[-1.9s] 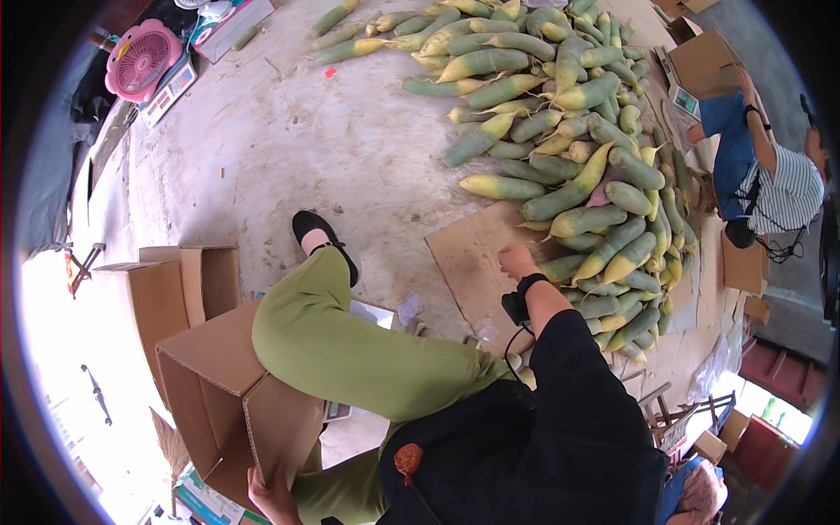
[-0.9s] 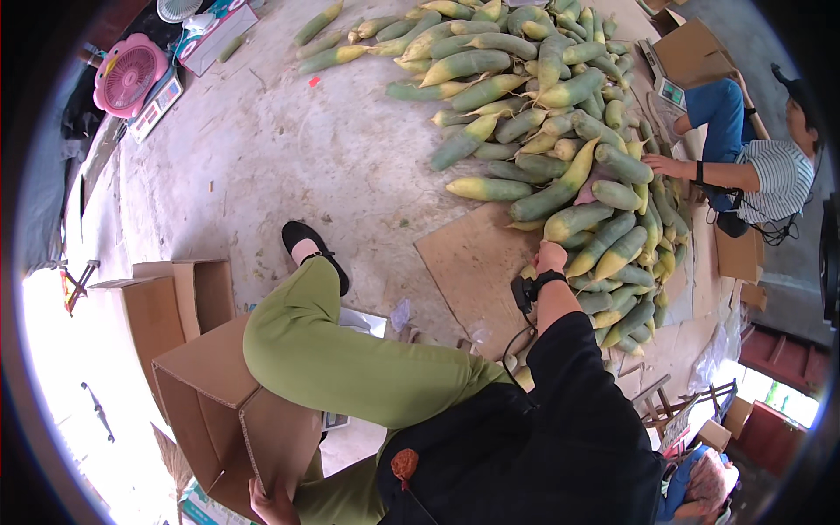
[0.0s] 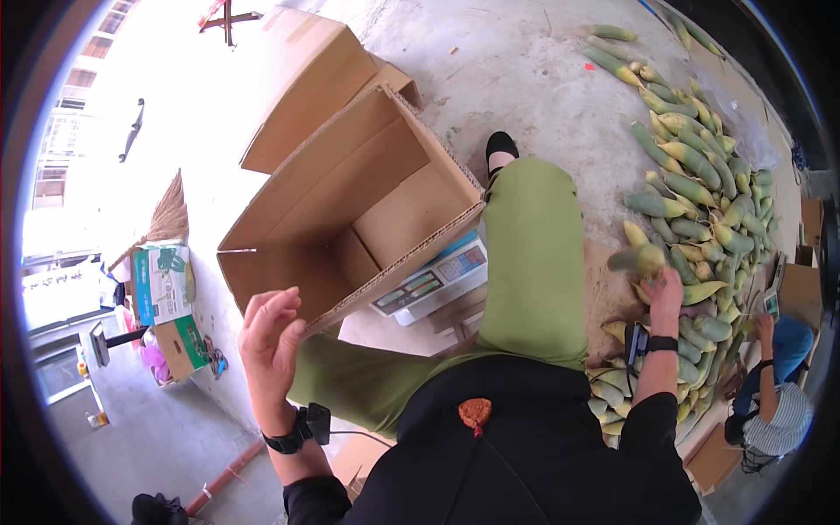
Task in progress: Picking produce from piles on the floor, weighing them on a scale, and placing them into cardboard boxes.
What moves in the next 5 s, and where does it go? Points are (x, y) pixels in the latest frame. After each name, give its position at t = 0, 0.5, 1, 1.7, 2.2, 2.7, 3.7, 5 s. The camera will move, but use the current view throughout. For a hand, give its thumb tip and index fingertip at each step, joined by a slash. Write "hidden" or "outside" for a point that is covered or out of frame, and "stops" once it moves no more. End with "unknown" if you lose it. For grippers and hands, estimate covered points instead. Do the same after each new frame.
green radish with long root: (637, 260) (637, 81) (328, 218) hidden hidden hidden hidden (399, 244)
slender green and yellow radish: (681, 344) (681, 344) (681, 344) (681, 344) (681, 344) (681, 344) (681, 344) (661, 176)
left hand: (302, 320)/(295, 292) (277, 311)/(221, 234) (339, 269)/(321, 177) (407, 265)/(415, 233) (341, 246)/(347, 226) (326, 319)/(320, 305) (369, 285)/(370, 264) (315, 310)/(304, 267)
right hand: (663, 269)/(660, 265) (755, 134)/(743, 147) (396, 147)/(391, 152) (399, 177)/(387, 145) (416, 175)/(388, 145) (409, 179)/(400, 176) (649, 322)/(648, 323) (652, 225)/(647, 233)

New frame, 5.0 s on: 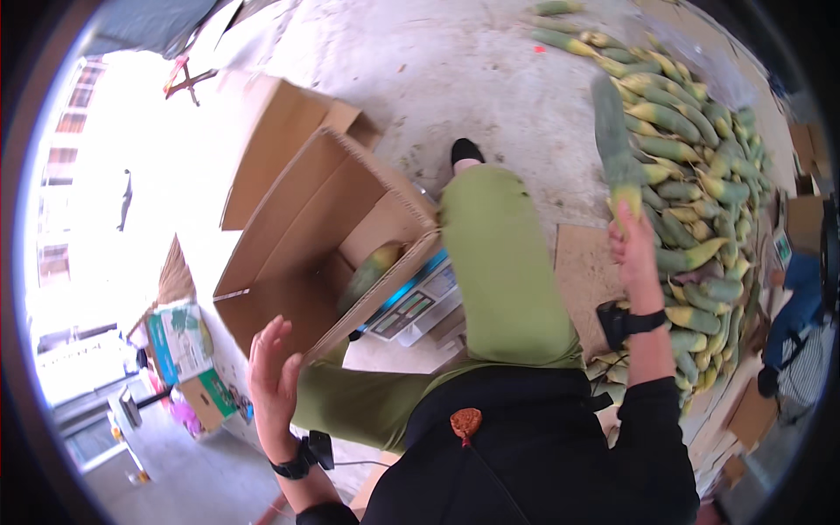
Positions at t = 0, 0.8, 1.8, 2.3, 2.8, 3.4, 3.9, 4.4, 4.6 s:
slender green and yellow radish: (616, 147) (284, 275) hidden hidden hidden hidden (346, 246) stops
plump green and yellow radish: (693, 322) (693, 322) (693, 322) (693, 322) (693, 322) (693, 322) (687, 324) (656, 276) (640, 223)
left hand: (297, 355)/(279, 319) (282, 336)/(265, 295) (304, 280)/(308, 255) (234, 308)/(235, 273) (264, 353)/(256, 326) (278, 364)/(271, 335) (275, 363)/(268, 335) stops
right hand: (621, 201)/(619, 210) (337, 221)/(312, 191) (354, 189)/(357, 185) (513, 131)/(507, 123) (642, 308)/(643, 307) (660, 306)/(657, 308) (659, 320)/(654, 321) (660, 282)/(661, 280) (649, 229)/(646, 235)

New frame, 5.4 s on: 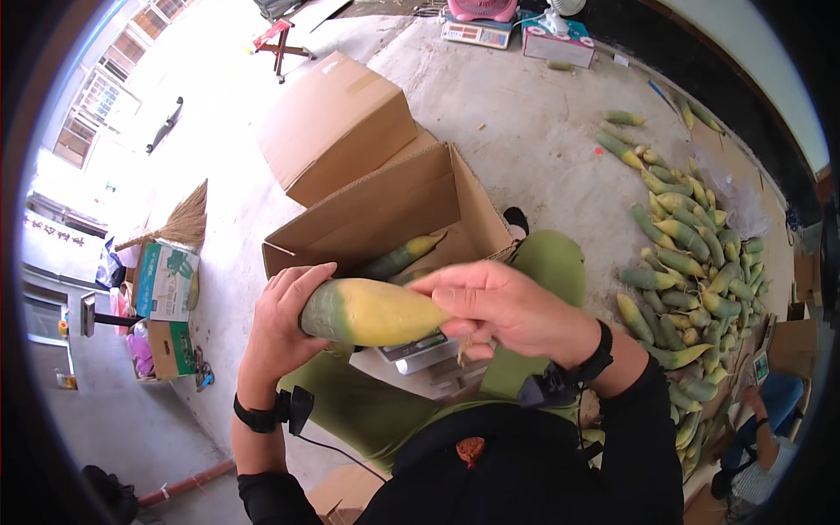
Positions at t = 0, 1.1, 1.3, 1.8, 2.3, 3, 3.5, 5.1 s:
plump green and yellow radish: (371, 312) (417, 257) (413, 254) hidden hidden hidden (419, 258) (419, 258)
tapered green and yellow radish: (630, 390) (630, 390) (630, 390) (630, 390) (630, 390) (609, 395) (602, 375) (357, 273)
left hand: (336, 327)/(329, 264) (390, 283)/(403, 241) (379, 275)/(392, 246) (327, 265)/(344, 226) (353, 309)/(355, 284) (341, 326)/(346, 291) (359, 326)/(361, 294) (345, 291)/(335, 271)
right hand: (438, 292)/(404, 293) (510, 184)/(502, 180) (503, 184)/(495, 183) (543, 173)/(534, 171) (598, 367)/(600, 367) (608, 395)/(595, 397) (612, 376)/(601, 376) (514, 195)/(508, 171)

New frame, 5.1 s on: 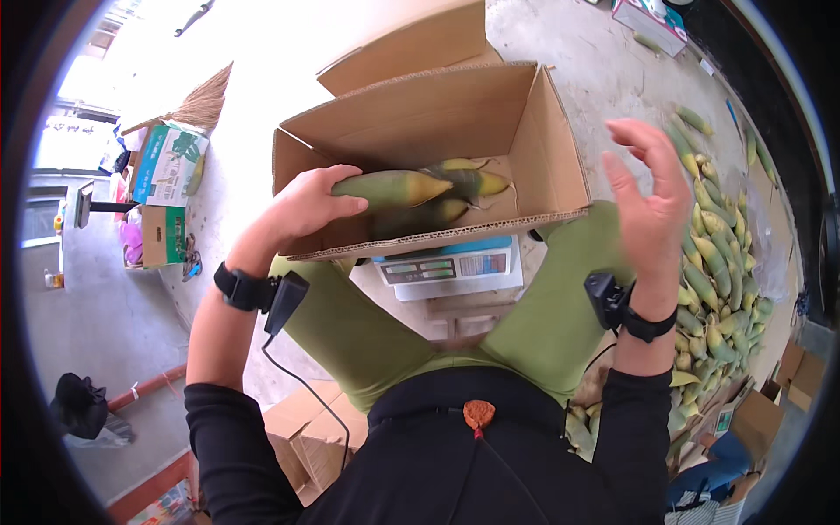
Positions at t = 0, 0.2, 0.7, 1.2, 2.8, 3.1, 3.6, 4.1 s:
tapered green and yellow radish: (387, 189) (401, 206) hidden hidden (392, 232) stops
large mostly green radish: hidden hidden hidden hidden (677, 319) (681, 164) (439, 209) (440, 171)
left hand: (364, 204)/(356, 177) (364, 219)/(367, 189) (337, 209)/(354, 185) (326, 226)/(336, 198) (344, 240)/(353, 210) (333, 230)/(331, 177) (373, 270)/(374, 183) (406, 183)/(395, 151)
right hand: (613, 158)/(616, 129) (653, 187)/(655, 167) (602, 267)/(604, 260) (602, 336)/(598, 334) (671, 343)/(657, 332) (720, 265)/(698, 240) (526, 185)/(505, 174) (616, 161)/(608, 145)

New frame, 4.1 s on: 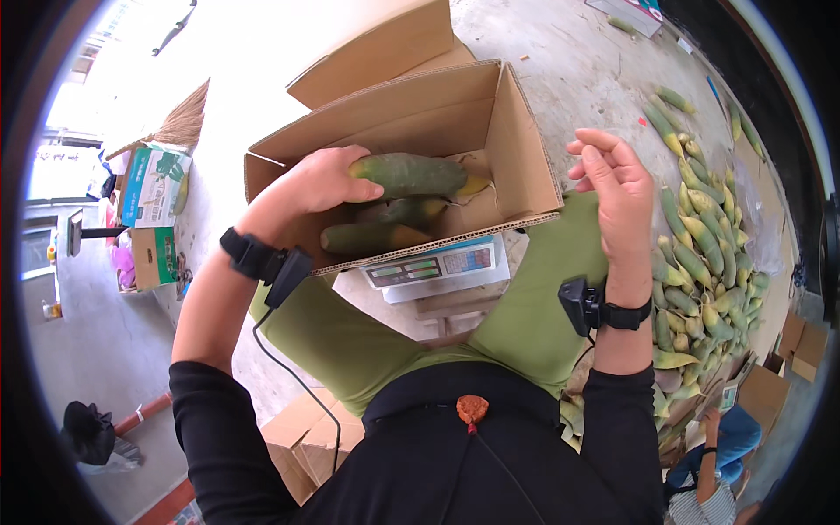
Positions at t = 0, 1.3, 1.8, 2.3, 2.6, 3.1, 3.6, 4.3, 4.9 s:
large mostly green radish: (409, 175) (444, 164) stops
long curved green and yellow radish: (673, 360) (673, 360) (673, 360) (673, 360) (673, 360) (673, 345) (664, 353) (629, 342) (663, 273)
left hand: (377, 189)/(366, 157) (315, 229)/(321, 197) (322, 229)/(328, 209) (310, 210)/(312, 196) (299, 206)/(302, 194) (291, 201)/(292, 193) (292, 197)/(294, 189) (304, 208)/(308, 201) (326, 217)/(327, 196)
right hand: (588, 148)/(578, 133) (586, 144)/(574, 133) (606, 152)/(596, 142) (604, 268)/(601, 268) (612, 321)/(613, 320) (614, 347)/(625, 333) (609, 363)/(621, 365) (600, 347)/(593, 350) (647, 314)/(637, 310)

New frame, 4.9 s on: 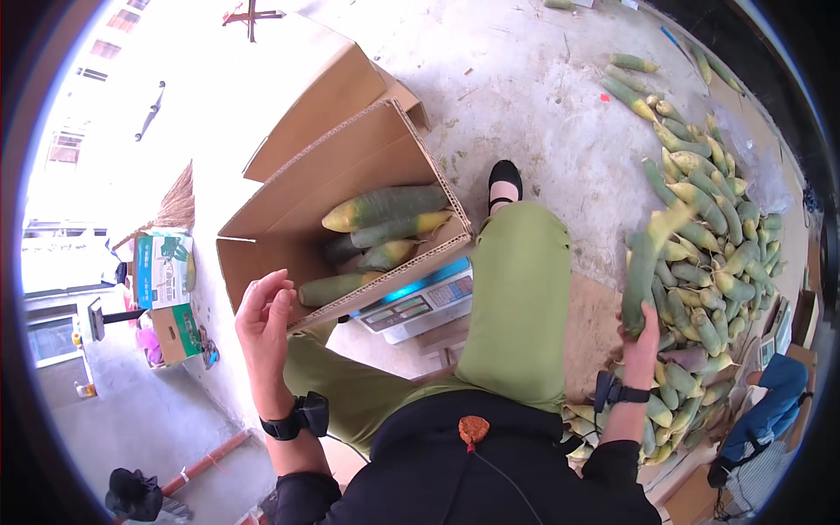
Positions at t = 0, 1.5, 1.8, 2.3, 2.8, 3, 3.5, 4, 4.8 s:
long curved green and yellow radish: (647, 260) (389, 248) stops
half-yellow half-green radish: (641, 287) (641, 287) (641, 287) (641, 287) (641, 287) (641, 287) (634, 286) (633, 303) (664, 230)
left hand: (284, 291)/(282, 273) (370, 279)/(384, 258) (355, 272)/(373, 254) (312, 282)/(306, 238) (329, 310)/(316, 281) (331, 310)/(314, 283) (352, 311)/(324, 286) (354, 311)/(325, 286) (350, 328)/(327, 289)
right hand: (644, 304)/(635, 301) (430, 160)/(421, 155) (425, 165)/(415, 160) (458, 141)/(447, 136) (610, 238)/(607, 237) (622, 281)/(627, 279) (623, 286)/(633, 271) (614, 299)/(616, 290) (678, 233)/(679, 225)

